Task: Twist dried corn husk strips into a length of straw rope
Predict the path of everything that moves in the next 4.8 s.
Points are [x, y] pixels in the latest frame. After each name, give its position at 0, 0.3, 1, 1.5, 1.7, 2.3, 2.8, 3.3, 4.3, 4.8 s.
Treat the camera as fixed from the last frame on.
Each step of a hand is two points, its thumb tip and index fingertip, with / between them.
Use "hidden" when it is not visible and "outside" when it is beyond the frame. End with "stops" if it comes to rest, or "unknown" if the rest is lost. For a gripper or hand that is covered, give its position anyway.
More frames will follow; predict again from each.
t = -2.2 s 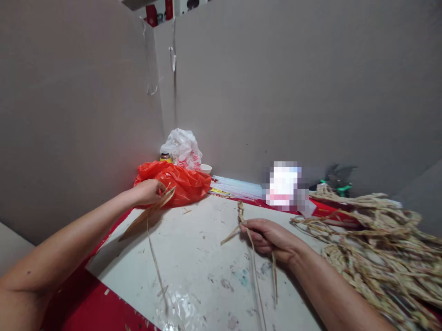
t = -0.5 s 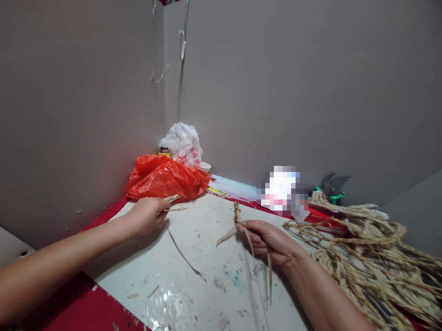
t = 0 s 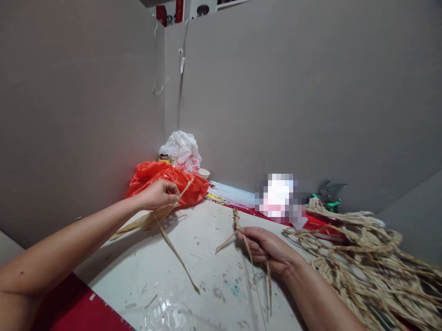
thin corn husk strip: [175, 203] [178, 199] [184, 240] [212, 239] [214, 241] [197, 244] [205, 260] [203, 271] [219, 278] [225, 279]
left hand: [180, 200]/[177, 201] [182, 192]/[177, 188] [209, 230]/[207, 232] [210, 238]/[213, 242] [214, 242]/[215, 245] [225, 224]/[225, 224] [235, 224]/[231, 227] [235, 229]/[233, 230] [240, 233]/[234, 235] [236, 228]/[228, 229]
right hand: [238, 232]/[245, 240] [238, 231]/[247, 240] [239, 231]/[247, 239] [239, 229]/[244, 238] [241, 229]/[245, 237] [241, 229]/[243, 237] [240, 229]/[238, 237] [239, 230]/[236, 238] [238, 228]/[251, 243] [236, 229]/[245, 245]

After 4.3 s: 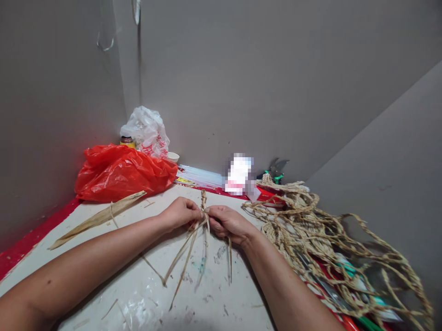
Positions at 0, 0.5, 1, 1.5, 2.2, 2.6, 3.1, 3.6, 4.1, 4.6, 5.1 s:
left hand: [205, 214]/[200, 217] [202, 211]/[195, 212] [199, 211]/[201, 219] [202, 216]/[207, 218] [208, 212]/[210, 216] [206, 208]/[210, 216] [205, 212]/[202, 215] [205, 215]/[203, 219] [208, 216]/[204, 224] [208, 217]/[197, 218] [209, 215]/[203, 219]
right hand: [204, 210]/[215, 222] [202, 212]/[210, 225] [201, 215]/[208, 225] [200, 210]/[214, 221] [206, 211]/[212, 216] [210, 211]/[210, 216] [206, 215]/[212, 222] [206, 219]/[211, 228] [213, 216]/[216, 226] [200, 227]/[201, 234] [205, 205]/[205, 216]

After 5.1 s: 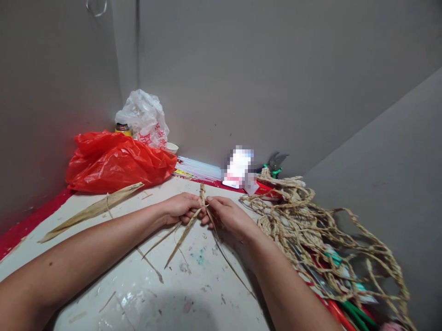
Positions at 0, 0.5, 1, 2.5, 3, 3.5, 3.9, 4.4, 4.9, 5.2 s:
thin corn husk strip: [139, 251] [139, 251] [139, 251] [139, 251] [139, 251] [170, 193] [248, 218] [233, 257] [225, 242] [233, 249]
left hand: [210, 208]/[203, 213] [207, 212]/[205, 217] [204, 217]/[207, 219] [206, 210]/[203, 214] unknown
right hand: [205, 198]/[205, 209] [203, 207]/[210, 218] [201, 207]/[214, 218] [211, 217]/[215, 227] [120, 213]/[130, 214] [164, 168]/[171, 166] [242, 212]/[241, 208] [210, 216]/[215, 218] [207, 216]/[216, 220] [208, 215]/[211, 216]

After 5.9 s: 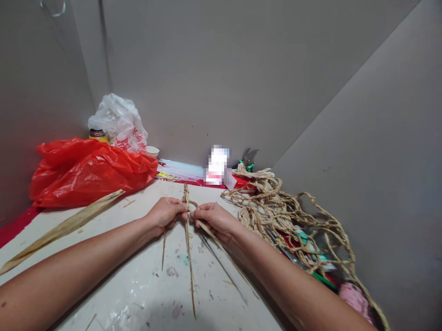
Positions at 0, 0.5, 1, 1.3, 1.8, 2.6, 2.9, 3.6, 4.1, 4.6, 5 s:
thin corn husk strip: [222, 250] [216, 262] hidden hidden hidden hidden hidden hidden hidden hidden hidden
left hand: [188, 210]/[187, 212] [188, 212]/[187, 214] [190, 211]/[187, 211] [188, 209]/[186, 209] [189, 210]/[190, 210] [194, 221]/[193, 225] [190, 230]/[194, 222] [185, 206]/[189, 192] [187, 217]/[188, 224] [194, 216]/[185, 222] [190, 219]/[187, 223]
right hand: [193, 216]/[195, 220] [188, 215]/[191, 226] [187, 208]/[190, 221] [187, 201]/[187, 211] [185, 202]/[192, 215] [183, 209]/[193, 223] [185, 218]/[197, 225] [187, 214]/[196, 219] [187, 217]/[191, 224] [191, 220]/[197, 228] [192, 222]/[197, 231]

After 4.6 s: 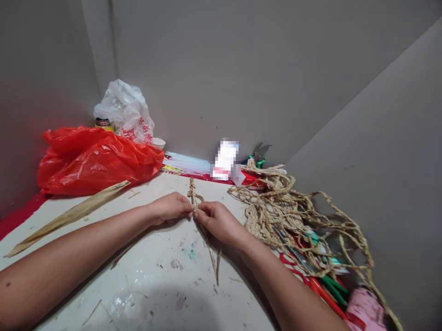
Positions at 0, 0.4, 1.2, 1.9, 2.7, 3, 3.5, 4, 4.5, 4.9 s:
left hand: [199, 210]/[190, 215] [195, 212]/[191, 216] [198, 210]/[189, 212] [199, 209]/[188, 214] [198, 231]/[201, 227] [192, 206]/[188, 212] [194, 212]/[196, 221] [197, 215]/[192, 221] [195, 215]/[187, 218] [200, 213]/[187, 215]
right hand: [196, 214]/[201, 222] [197, 215]/[201, 226] [191, 224]/[190, 236] [191, 206]/[197, 222] [192, 213]/[204, 223] [194, 213]/[198, 218] [196, 216]/[197, 223] [198, 218]/[205, 228] [194, 221]/[196, 235] [192, 233]/[206, 251]

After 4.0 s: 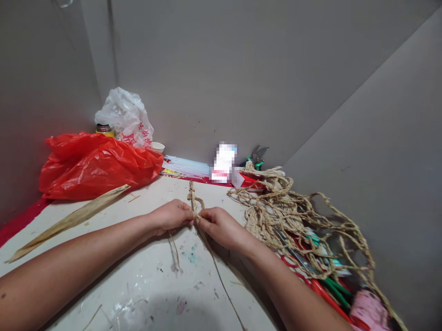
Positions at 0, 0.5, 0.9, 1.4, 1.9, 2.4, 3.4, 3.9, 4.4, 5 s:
right hand: [198, 221]/[205, 231] [194, 224]/[196, 238] [192, 236]/[206, 254] [193, 209]/[198, 228] [195, 219]/[196, 227] [190, 222]/[202, 231] [194, 225]/[203, 233] [195, 222]/[198, 236] [190, 229]/[193, 245] [200, 207]/[205, 225]

